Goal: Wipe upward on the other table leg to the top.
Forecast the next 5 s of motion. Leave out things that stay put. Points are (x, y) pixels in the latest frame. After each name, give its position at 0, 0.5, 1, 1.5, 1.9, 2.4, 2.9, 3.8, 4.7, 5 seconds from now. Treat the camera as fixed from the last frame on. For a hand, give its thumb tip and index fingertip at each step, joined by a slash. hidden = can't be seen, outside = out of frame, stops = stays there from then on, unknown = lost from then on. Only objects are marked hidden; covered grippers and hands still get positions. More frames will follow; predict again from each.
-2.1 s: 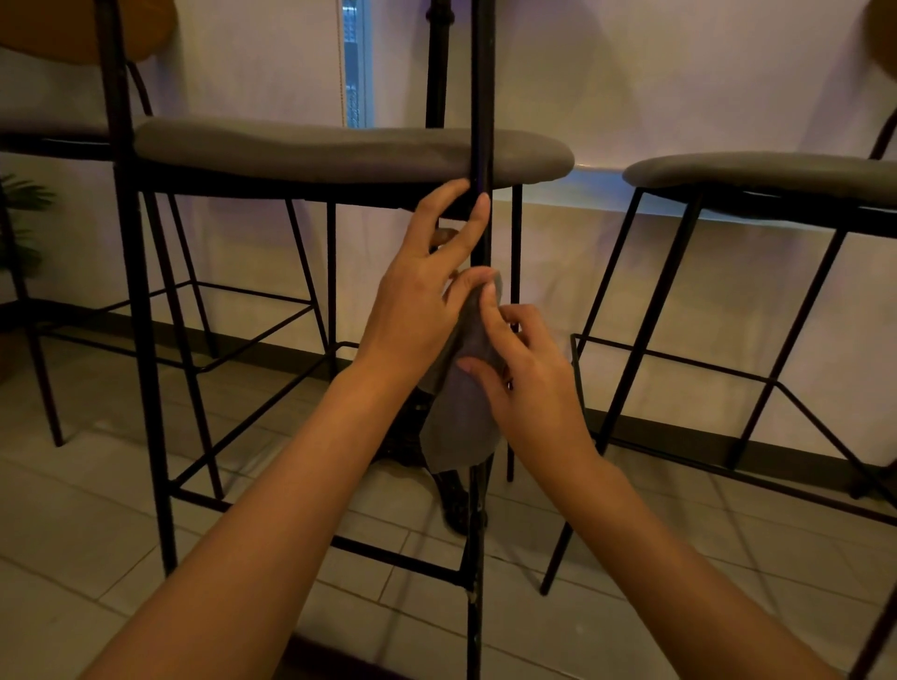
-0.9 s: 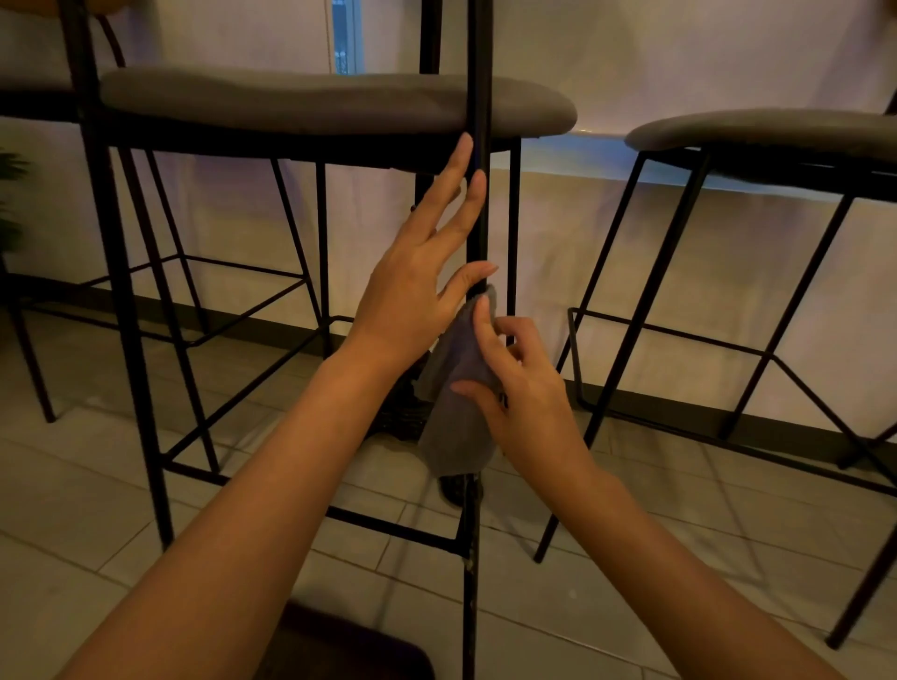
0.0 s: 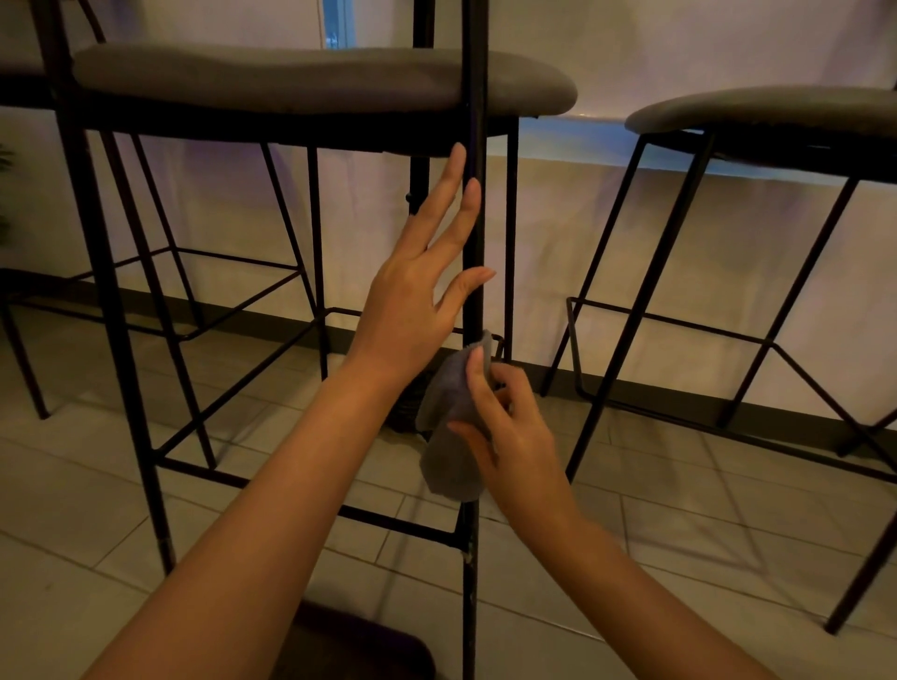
gray cloth rag: (453, 426) (451, 429) (453, 457) (454, 479) (450, 466) (453, 491) (456, 527) (452, 546) (453, 569) (454, 569)
left hand: (484, 261)/(469, 176) (493, 277)/(472, 199) (480, 294)/(463, 216) (482, 317)/(457, 240) (480, 345)/(467, 273) (483, 360)/(470, 293) (484, 374)/(468, 312) (487, 408)/(474, 352) (485, 414)/(465, 362) (486, 419)/(469, 367)
right hand: (457, 421)/(469, 349) (461, 420)/(475, 349) (461, 443)/(465, 384) (465, 472)/(467, 413) (467, 445)/(475, 385) (466, 466)/(475, 404) (470, 516)/(474, 454) (467, 527)/(486, 465) (469, 557)/(488, 491) (465, 559)/(471, 521)

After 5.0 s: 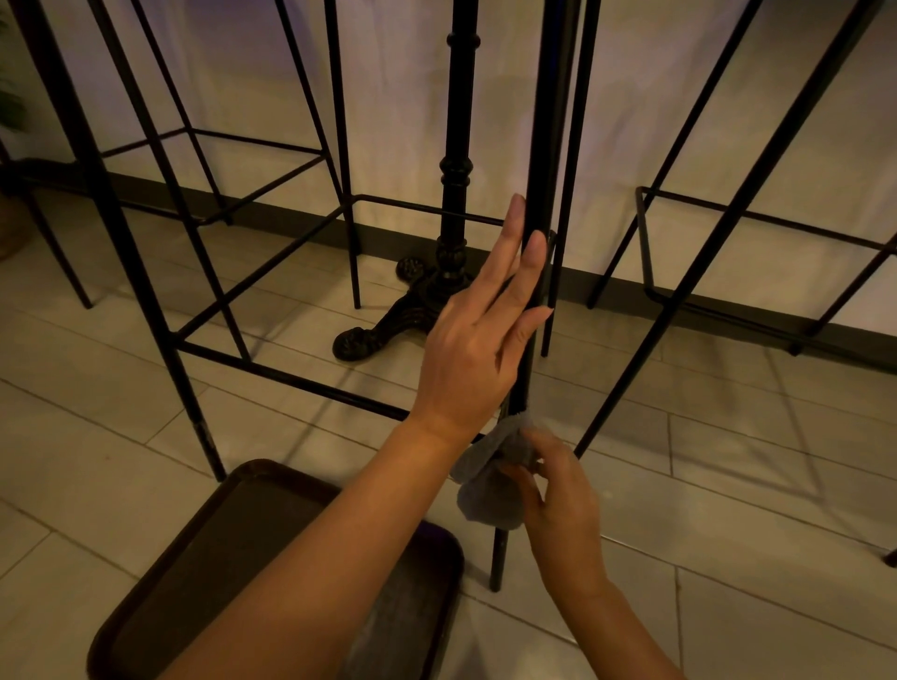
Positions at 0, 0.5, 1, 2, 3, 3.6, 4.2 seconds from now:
gray cloth rag: (492, 472) (495, 472) (492, 476) (496, 489) (489, 490) (490, 502) (493, 525)
left hand: (550, 299)/(532, 228) (551, 319)/(542, 245) (554, 332)/(546, 258) (548, 350)/(540, 278) (542, 368)/(531, 300) stops
right hand: (504, 463)/(515, 424) (509, 470)/(520, 423) (504, 478)/(519, 432) (501, 478)/(503, 458) (499, 463)/(506, 466) (498, 477)/(503, 480) (501, 502)/(505, 497)

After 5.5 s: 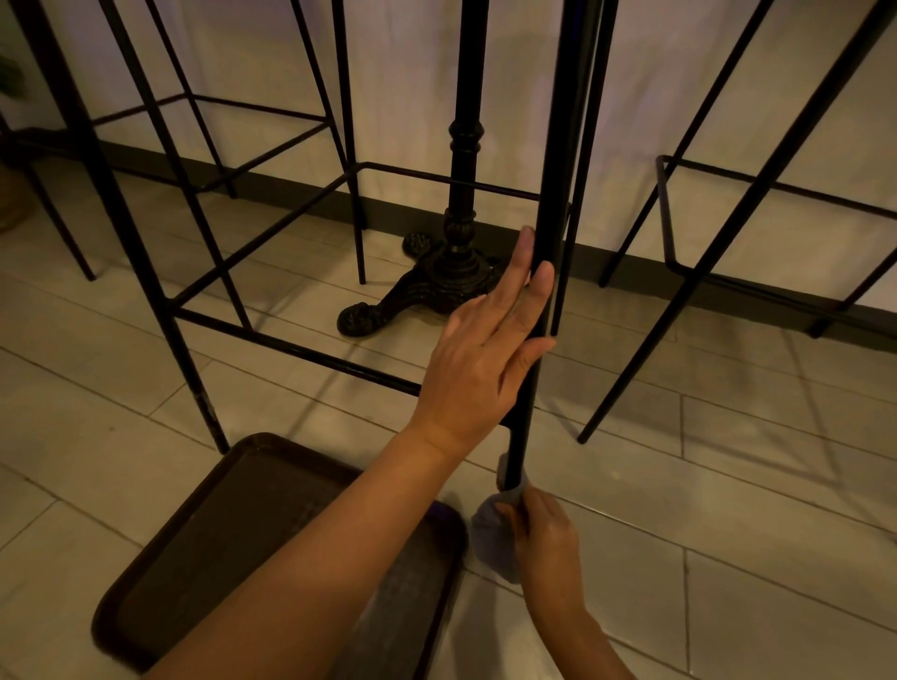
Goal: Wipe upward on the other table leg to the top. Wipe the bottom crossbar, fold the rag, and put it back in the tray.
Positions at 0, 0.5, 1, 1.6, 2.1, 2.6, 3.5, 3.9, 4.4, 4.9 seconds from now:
gray cloth rag: (496, 530) (496, 526) (498, 549) (499, 561) (514, 572) (485, 505) (481, 426) (482, 425) (464, 399) (467, 397)
left hand: (557, 334)/(552, 256) (558, 337)/(552, 255) (558, 338)/(551, 255) (558, 341)/(548, 264) (458, 346)/(454, 284) (501, 458)/(505, 450) (471, 397)/(482, 385) (484, 433)/(482, 391) (445, 406)/(444, 384) (450, 412)/(452, 388)
right hand: (503, 509)/(500, 517) (502, 501)/(499, 509) (501, 533)/(498, 535) (501, 527)/(495, 533) (522, 530)/(520, 543) (489, 477)/(513, 416) (514, 387)/(563, 306) (493, 383)/(554, 300) stops

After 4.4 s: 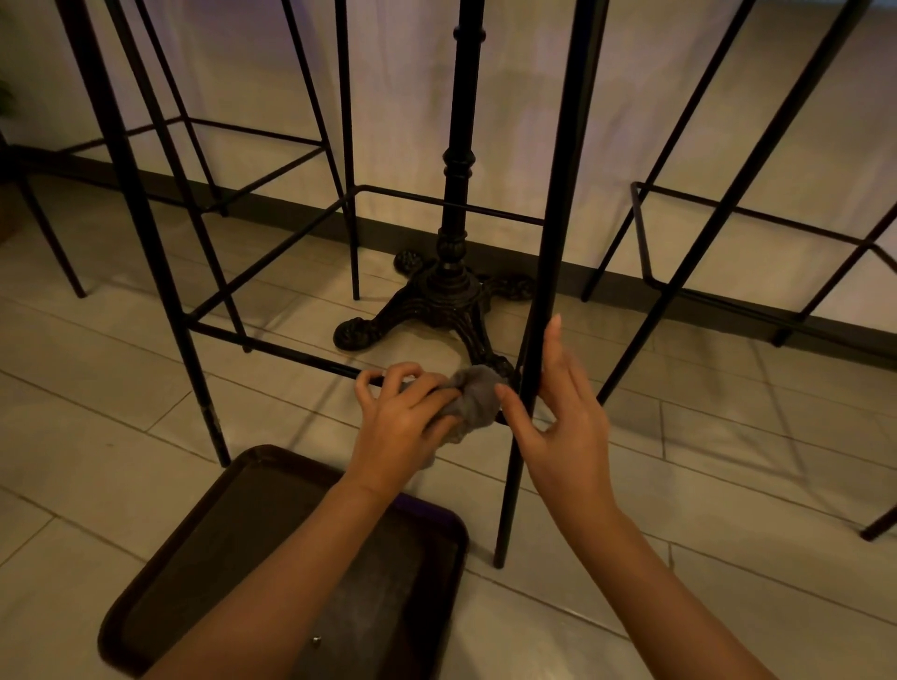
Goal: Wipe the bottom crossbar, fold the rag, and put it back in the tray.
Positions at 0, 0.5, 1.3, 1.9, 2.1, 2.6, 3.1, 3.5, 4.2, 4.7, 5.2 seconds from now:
gray cloth rag: (471, 402) (473, 401) (433, 393) (388, 381) (357, 382) (294, 373) (250, 428) (255, 431) (271, 412) (271, 418) (243, 398)
left hand: (454, 409)/(452, 390) (458, 415)/(459, 393) (422, 402)/(424, 386) (379, 363)/(381, 340) (337, 344)/(352, 333) (309, 331)/(316, 339) (265, 326)/(285, 334) (231, 376)/(245, 375) (286, 379)/(293, 372) (290, 366)/(265, 351) (265, 335)/(263, 326)
right hand: (498, 385)/(557, 312) (495, 386)/(556, 314) (447, 380)/(457, 332) (418, 351)/(416, 339) (396, 333)/(393, 337) (341, 320)/(333, 325) (294, 398)/(305, 385) (381, 430)/(347, 429) (344, 384)/(300, 395) (332, 376)/(286, 392) (278, 402)/(281, 399)

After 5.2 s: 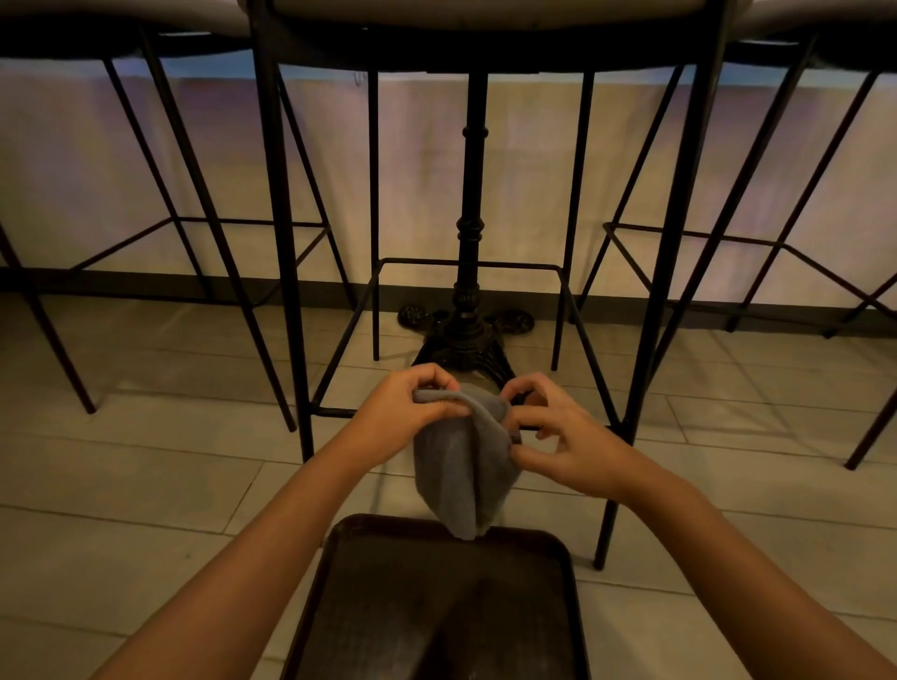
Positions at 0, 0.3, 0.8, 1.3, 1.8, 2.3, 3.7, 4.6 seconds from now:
gray cloth rag: (465, 456) (469, 463) (479, 463) (469, 455) (474, 490) (464, 535) (464, 597) (461, 617)
left hand: (466, 402)/(465, 395) (446, 407)/(443, 402) (450, 403)/(451, 398) (451, 404)/(446, 374) (457, 431)/(463, 428) (443, 481)/(439, 453) (443, 610)/(439, 553) (441, 634)/(441, 572)
right hand: (497, 452)/(495, 449) (510, 450)/(520, 449) (521, 434)/(524, 434) (528, 419)/(533, 422) (524, 439)/(511, 445) (491, 523)/(489, 463) (491, 614)/(486, 559) (489, 640)/(485, 579)

